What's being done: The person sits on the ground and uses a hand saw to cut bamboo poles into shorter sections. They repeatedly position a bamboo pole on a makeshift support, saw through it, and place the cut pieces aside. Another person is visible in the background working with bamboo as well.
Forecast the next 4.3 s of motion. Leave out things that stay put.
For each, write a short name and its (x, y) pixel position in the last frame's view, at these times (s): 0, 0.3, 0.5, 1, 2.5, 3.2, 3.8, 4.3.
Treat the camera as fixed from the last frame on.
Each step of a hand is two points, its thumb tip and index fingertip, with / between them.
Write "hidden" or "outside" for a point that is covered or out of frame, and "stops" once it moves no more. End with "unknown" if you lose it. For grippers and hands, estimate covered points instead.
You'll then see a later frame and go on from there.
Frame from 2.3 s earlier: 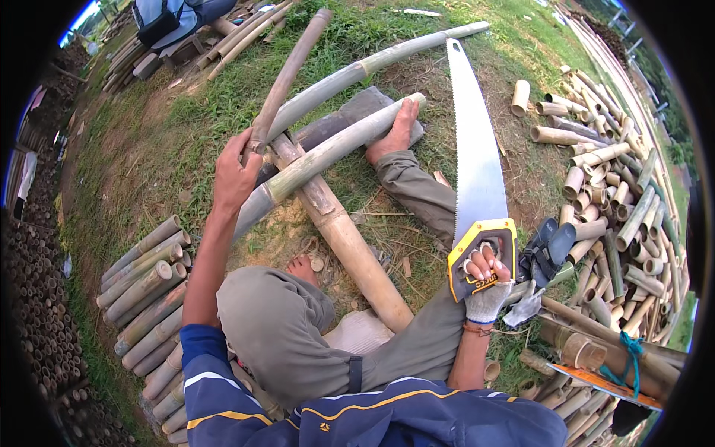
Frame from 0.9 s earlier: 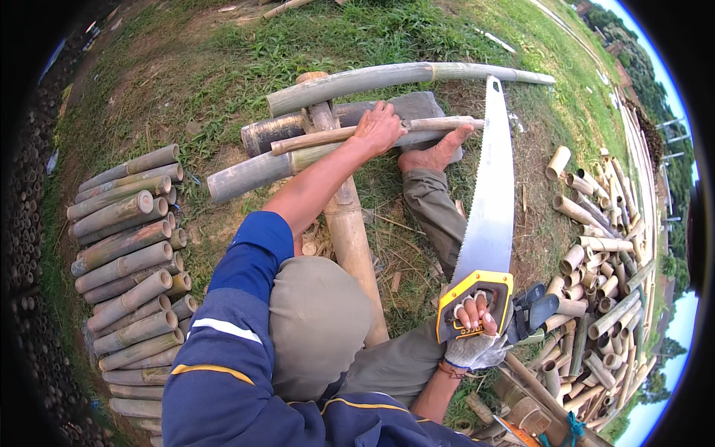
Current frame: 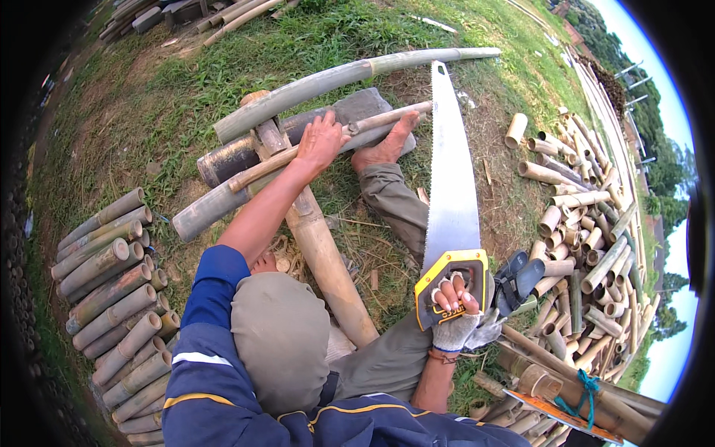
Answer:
hand saw with yellow and black handle: (452, 218) (425, 215) (369, 207) (258, 229) (290, 277) (252, 217) (244, 203) (276, 246)
thin brown bamboo measuring stick: (333, 136) (328, 133) (325, 135) (316, 121) stops
left hand: (349, 139)/(338, 133) (330, 143)/(318, 137) (292, 162)/(278, 151) (222, 222)/(209, 190) (217, 221)/(208, 195) (222, 219)/(212, 194) (221, 217)/(209, 190) (219, 220)/(205, 195)
right hand: (468, 295)/(465, 296) (448, 294)/(449, 296) (408, 300)/(414, 297) (301, 295)/(297, 260) (330, 344)/(325, 307) (285, 281)/(282, 242) (273, 263)/(271, 225) (327, 314)/(320, 276)

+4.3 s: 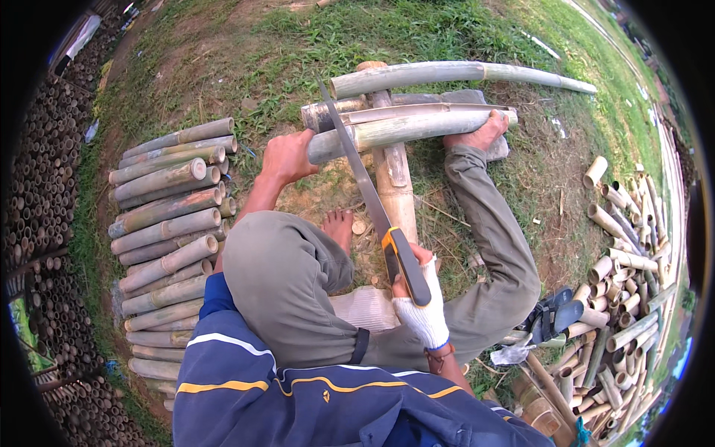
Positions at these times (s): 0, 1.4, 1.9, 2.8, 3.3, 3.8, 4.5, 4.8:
hand saw with yellow and black handle: (373, 203) (363, 208) (343, 130) (376, 227) (377, 245) (346, 161) (374, 226) (344, 125)
short thick grey-green bamboo pole: (409, 126) (399, 130) (396, 132) (404, 127) (411, 126) (404, 127) (406, 127) (416, 129)
right hand: (399, 280)/(406, 243) (386, 281)/(395, 250) (369, 188)/(377, 165) (401, 313)/(411, 283) (399, 334)/(408, 305) (366, 233)/(373, 200) (400, 318)/(408, 287) (361, 180)/(369, 150)

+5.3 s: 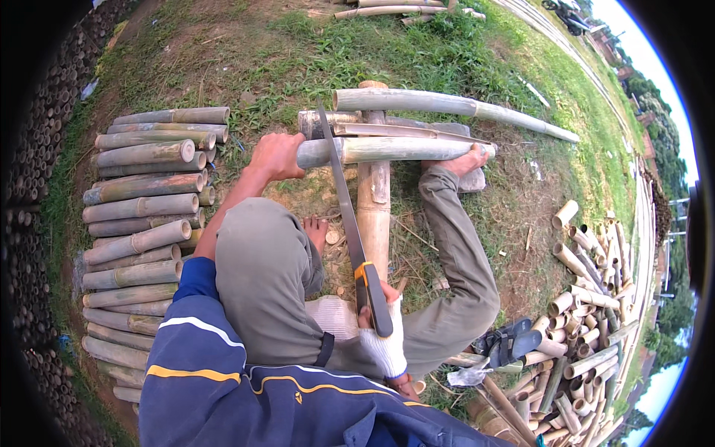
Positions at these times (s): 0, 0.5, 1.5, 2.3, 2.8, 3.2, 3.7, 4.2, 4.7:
hand saw with yellow and black handle: (351, 227) (356, 259) (345, 150) (348, 232) (338, 150) (342, 197) (356, 250) (346, 225) (340, 149)
right hand: (362, 304)/(373, 275) (372, 350)/(384, 324) (340, 212)/(355, 183) (358, 309)/(369, 277) (338, 214)/(351, 186) (353, 261)/(364, 233) (374, 338)/(383, 308) (362, 305)/(371, 274) (340, 208)/(353, 182)

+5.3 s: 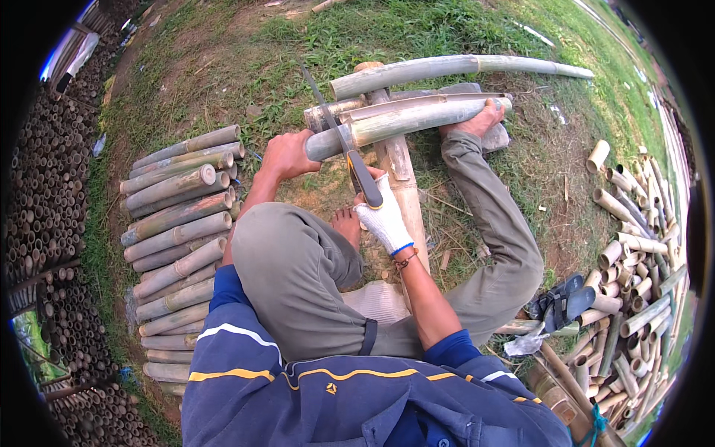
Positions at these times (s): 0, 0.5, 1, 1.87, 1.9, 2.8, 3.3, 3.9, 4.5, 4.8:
hand saw with yellow and black handle: (341, 140) (344, 147) (374, 229) (342, 139) (345, 148) (358, 179) (376, 229) (350, 183) (345, 185) (353, 189)
short thick grey-green bamboo pole: (407, 120) (407, 121) (400, 122) (409, 124) (410, 125) (416, 125) (407, 121) (429, 120) stops
small grey bamboo offcut: hidden hidden hidden hidden hidden (325, 167) (320, 158) (293, 163) (551, 111) hidden
left hand: (317, 165)/(311, 140) (316, 168)/(308, 143) (312, 170)/(306, 144) (316, 172)/(311, 143) (315, 173)/(309, 144) (320, 187)/(310, 162) (315, 179)/(308, 156) (300, 166)/(280, 151) (491, 80)/(473, 65) (680, 227)/(684, 168)
right hand: (359, 203)/(366, 170) (365, 214)/(370, 184) (401, 304)/(407, 270) (357, 210)/(365, 179) (359, 216)/(365, 184) (364, 230)/(372, 198) (405, 310)/(409, 276) (358, 247)/(366, 213) (350, 234)/(357, 209) (357, 242)/(362, 214)

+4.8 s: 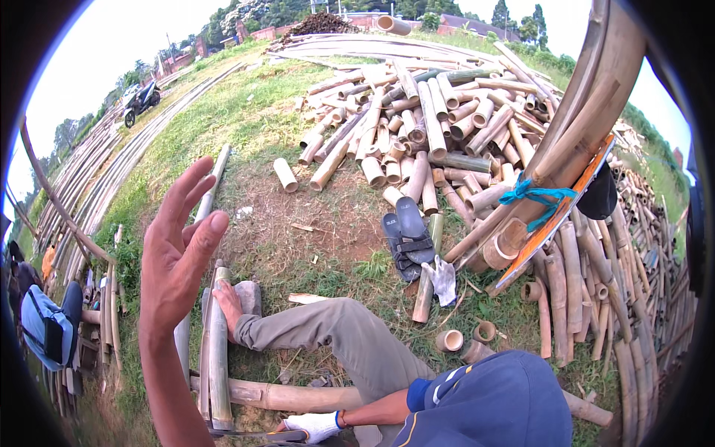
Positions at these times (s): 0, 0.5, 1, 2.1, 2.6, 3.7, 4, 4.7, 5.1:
hand saw with yellow and black handle: (255, 436) (251, 440) (255, 439) (250, 411) (246, 427) (267, 297) (272, 296) (262, 306) (260, 314)
thin brown bamboo measuring stick: (206, 352) (206, 352) (206, 352) (206, 352) (206, 352) (207, 342) (218, 400) (226, 446) outside
short thick grey-green bamboo pole: (219, 352) (214, 343) (211, 346) outside outside stops
long grey-green bamboo pole: (208, 199) (208, 199) (208, 199) (208, 199) (208, 199) (177, 309) (185, 352) (196, 390) (200, 382)
left hand: (218, 226)/(196, 177) (236, 395)/(206, 381) (234, 408)/(208, 403) outside outside (208, 410)/(186, 399) outside outside outside
right hand: (298, 445)/(278, 435) outside/(281, 438) outside/(289, 438) (321, 411)/(307, 402) (308, 416)/(290, 405) (318, 313)/(317, 309) (320, 311)/(320, 308) (315, 317)/(314, 313) (316, 324)/(315, 320)

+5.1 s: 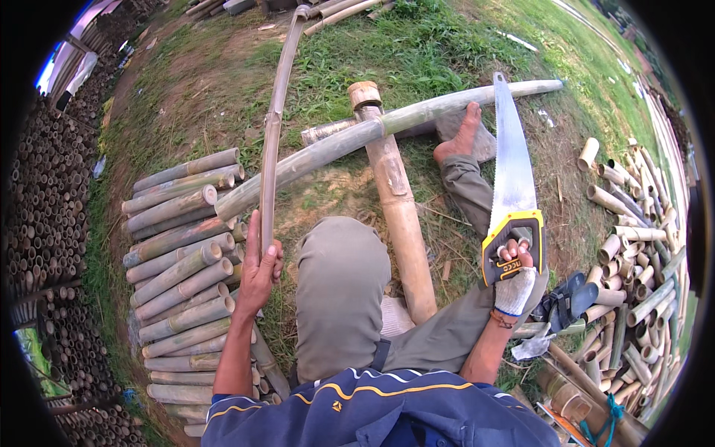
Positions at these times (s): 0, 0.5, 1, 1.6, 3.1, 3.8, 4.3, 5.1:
hand saw with yellow and black handle: (513, 184) (512, 184) (514, 185) (508, 185) (498, 192) (435, 166) (396, 162) (410, 181)
thin brown bamboo measuring stick: (274, 121) (237, 174) hidden (317, 133) (314, 174) (266, 186) (276, 182) (289, 169)
long grey-green bamboo pole: (385, 124) (385, 124) (385, 124) (385, 124) (410, 137) (384, 146) (388, 143) (399, 143)
left hand: (273, 250)/(263, 218) (250, 198)/(235, 173) (152, 72)/(112, 58) (428, 107)/(426, 81) (399, 155)/(399, 130) (360, 174)/(361, 143) (359, 171)/(349, 148) (354, 172)/(344, 148)
right hand: (521, 251)/(521, 247) (516, 245)/(519, 244) (514, 248)/(517, 246) (512, 250)/(516, 248) (502, 253)/(507, 249) (460, 243)/(471, 236) (419, 227)/(424, 195) (417, 253)/(421, 215)

